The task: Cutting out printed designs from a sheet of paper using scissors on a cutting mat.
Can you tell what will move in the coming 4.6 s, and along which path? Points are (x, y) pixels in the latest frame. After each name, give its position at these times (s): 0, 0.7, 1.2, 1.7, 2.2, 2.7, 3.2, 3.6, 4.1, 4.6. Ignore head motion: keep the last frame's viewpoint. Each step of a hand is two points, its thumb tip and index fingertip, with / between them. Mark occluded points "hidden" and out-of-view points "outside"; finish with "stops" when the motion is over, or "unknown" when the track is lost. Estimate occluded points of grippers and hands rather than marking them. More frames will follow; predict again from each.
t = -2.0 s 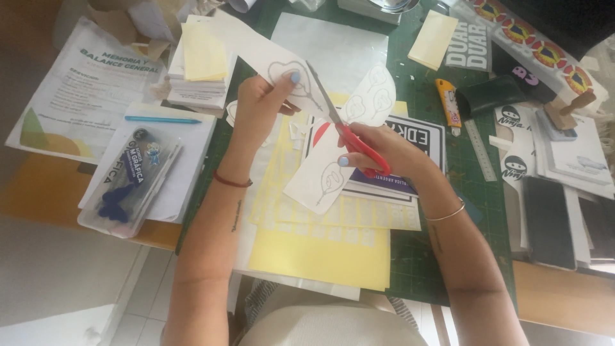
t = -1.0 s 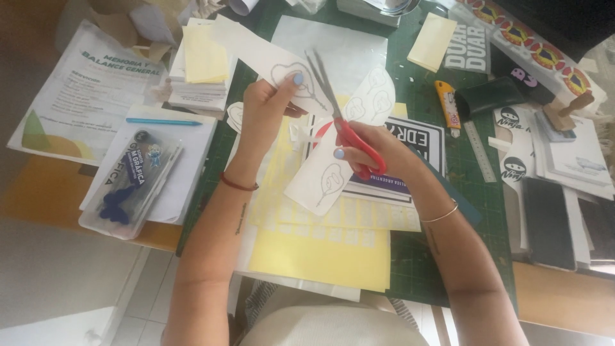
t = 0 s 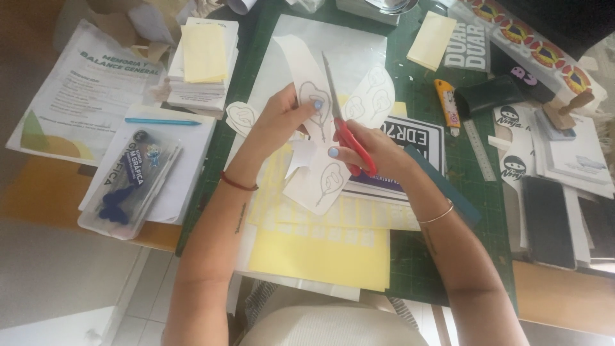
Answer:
blank white paper strip: (298, 56) (297, 54) (302, 62) (290, 43) (292, 35) (292, 33) (318, 47) (324, 43) (319, 42) (321, 48)
left hand: (322, 105)/(319, 101) (322, 98)/(324, 102) (315, 90)/(316, 91) (312, 84)/(302, 65) (316, 86)/(311, 83) (311, 89)/(305, 76) (317, 93)/(318, 86) (318, 99)/(321, 97) (319, 98)/(321, 97) (316, 94)/(319, 91)

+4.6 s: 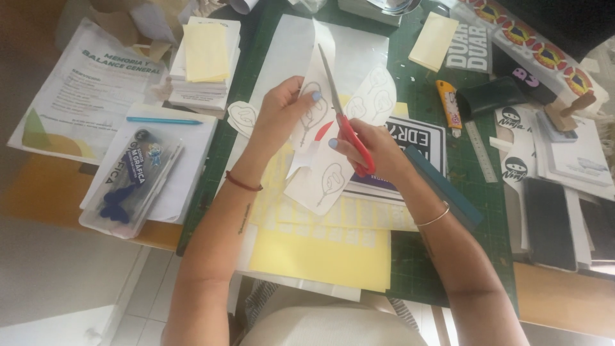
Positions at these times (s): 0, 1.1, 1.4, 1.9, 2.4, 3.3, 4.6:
red-handled scissors: (340, 116) (339, 122) (346, 113) (343, 113) (345, 113) (346, 112) (352, 110)
paper cutout with heart design: (313, 107) (304, 116) (308, 103) (301, 80) (308, 86) (303, 82) (304, 83)
blank white paper strip: (323, 48) (353, 58) (345, 49) (379, 62) (390, 86) (378, 92) (327, 157)
left hand: (318, 94)/(320, 90) (315, 111)/(323, 103) (300, 91)/(324, 90) (315, 87)/(320, 90) (320, 95)/(321, 107) (315, 85)/(318, 108) (310, 95)/(308, 88)
right hand: (333, 142)/(337, 142) (337, 152)/(340, 146) (341, 141)/(342, 143) (327, 142)/(332, 143) (328, 139)/(330, 140) (335, 138)/(337, 140) (345, 138)/(346, 132)

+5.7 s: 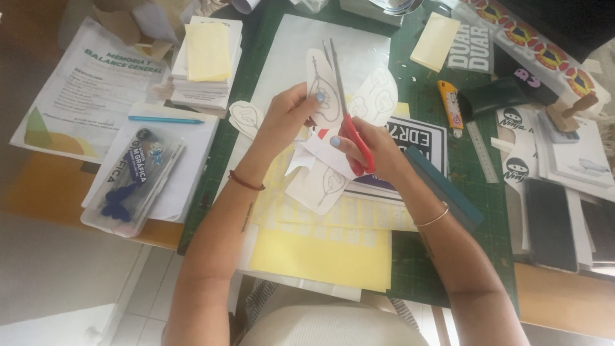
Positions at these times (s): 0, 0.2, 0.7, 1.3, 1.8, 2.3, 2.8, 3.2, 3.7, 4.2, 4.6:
red-handled scissors: (346, 116) (343, 114) (341, 116) (349, 117) (350, 115) (377, 94) (429, 72) (464, 70) (407, 71) (402, 62) (404, 56)
paper cutout with heart design: (323, 91) (320, 91) (320, 93) (328, 100) (330, 102) (248, 118) (250, 120) stops
paper sheet with several heart designs: (373, 100) (373, 100) (373, 100) (373, 100) (373, 100) (373, 100) (373, 100) (373, 100) (373, 100) (373, 100) (353, 125)
left hand: (321, 96)/(324, 99) (318, 98)/(321, 98) (317, 103)/(321, 106) (325, 107)/(323, 118) (327, 109)/(326, 118) (216, 95)/(241, 95) (263, 110)/(275, 101) (333, 164)/(336, 123) (335, 139)/(333, 113) stops
right hand: (335, 139)/(338, 141) (336, 142)/(340, 141) (334, 149)/(336, 145) (336, 143)/(337, 142) (339, 135)/(338, 137) (360, 118)/(364, 124) (403, 98)/(403, 100) (434, 90)/(438, 84) (397, 84)/(413, 70) (404, 81)/(412, 74) (409, 76)/(415, 70)

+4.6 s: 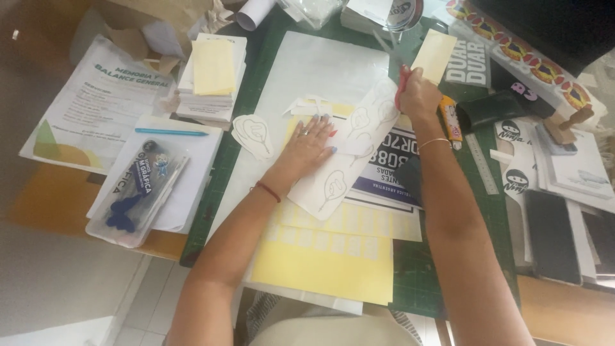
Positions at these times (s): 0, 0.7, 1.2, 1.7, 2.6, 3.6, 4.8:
red-handled scissors: (402, 69) (420, 68) (396, 69) (449, 34) outside (585, 25) (465, 53)
paper sheet with several heart designs: (354, 136) (362, 141) (351, 138) (365, 118) (566, 82) hidden (393, 39)
left hand: (336, 148)/(333, 126) (329, 147)/(340, 133) (342, 162)/(341, 134) (350, 144)/(338, 111) (360, 110)/(363, 83) outside/(419, 19) (324, 26)/(330, 31)
right hand: (407, 88)/(413, 83) (421, 88)/(427, 81) (408, 66)/(404, 84) (432, 51)/(450, 28) outside (532, 2)/outside (431, 85)/(446, 64)

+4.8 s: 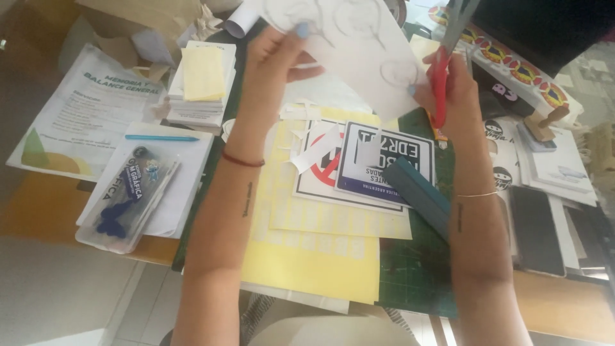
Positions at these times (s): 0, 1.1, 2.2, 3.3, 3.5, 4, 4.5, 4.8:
red-handled scissors: (443, 56) (430, 72) (377, 92) (468, 55) (481, 52) (483, 51) (382, 95) (350, 119)
paper sheet with several heart designs: (351, 38) (305, 25) (308, 36) (319, 45) (290, 55) (280, 51) (254, 70) (245, 79)
small white paper scrap: hidden (388, 104) (374, 111) (383, 114) stops
left hand: (305, 31)/(312, 36) (256, 34)/(261, 28) (247, 35)/(254, 27) (282, 63)/(288, 59) (295, 78)/(307, 87) (277, 54)/(302, 72) (249, 81)/(261, 72) (249, 87)/(260, 75)
right hand: (413, 86)/(426, 67) (409, 94)/(419, 74) (376, 101)/(379, 88) (421, 78)/(442, 59) (430, 78)/(456, 56) (433, 83)/(456, 56) (367, 111)/(367, 107) (335, 150)/(342, 140)

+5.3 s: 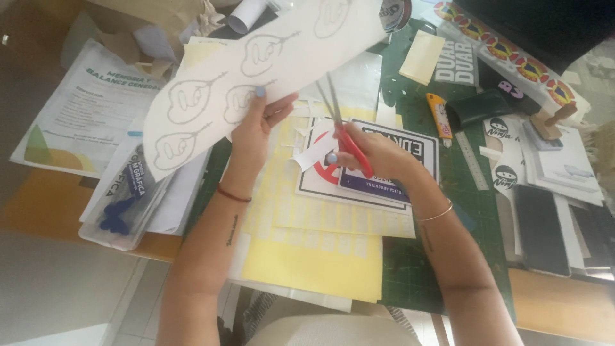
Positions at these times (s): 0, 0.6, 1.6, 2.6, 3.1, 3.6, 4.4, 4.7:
red-handled scissors: (339, 126) (346, 109) (366, 114) (337, 127) (339, 128) (362, 125) (347, 120) (347, 116)
paper sheet with several heart designs: (256, 75) (283, 83) (303, 95) (261, 79) (267, 81) (229, 27) (339, 34) (342, 32)
small paper piece with one heart design: hidden (379, 41) (396, 84) (377, 103) stops
left hand: (260, 89)/(275, 75) (282, 104)/(303, 96) (307, 111)/(313, 103) (269, 98)/(282, 94) (277, 97)/(284, 89) (254, 58)/(263, 74) (298, 12)/outside (304, 7)/(303, 9)
right hand: (328, 160)/(335, 143) (332, 141)/(336, 127) (347, 118)/(352, 131) (326, 157)/(332, 158) (330, 160)/(338, 158) (360, 157)/(361, 147) (335, 151)/(336, 141) (335, 148)/(340, 142)

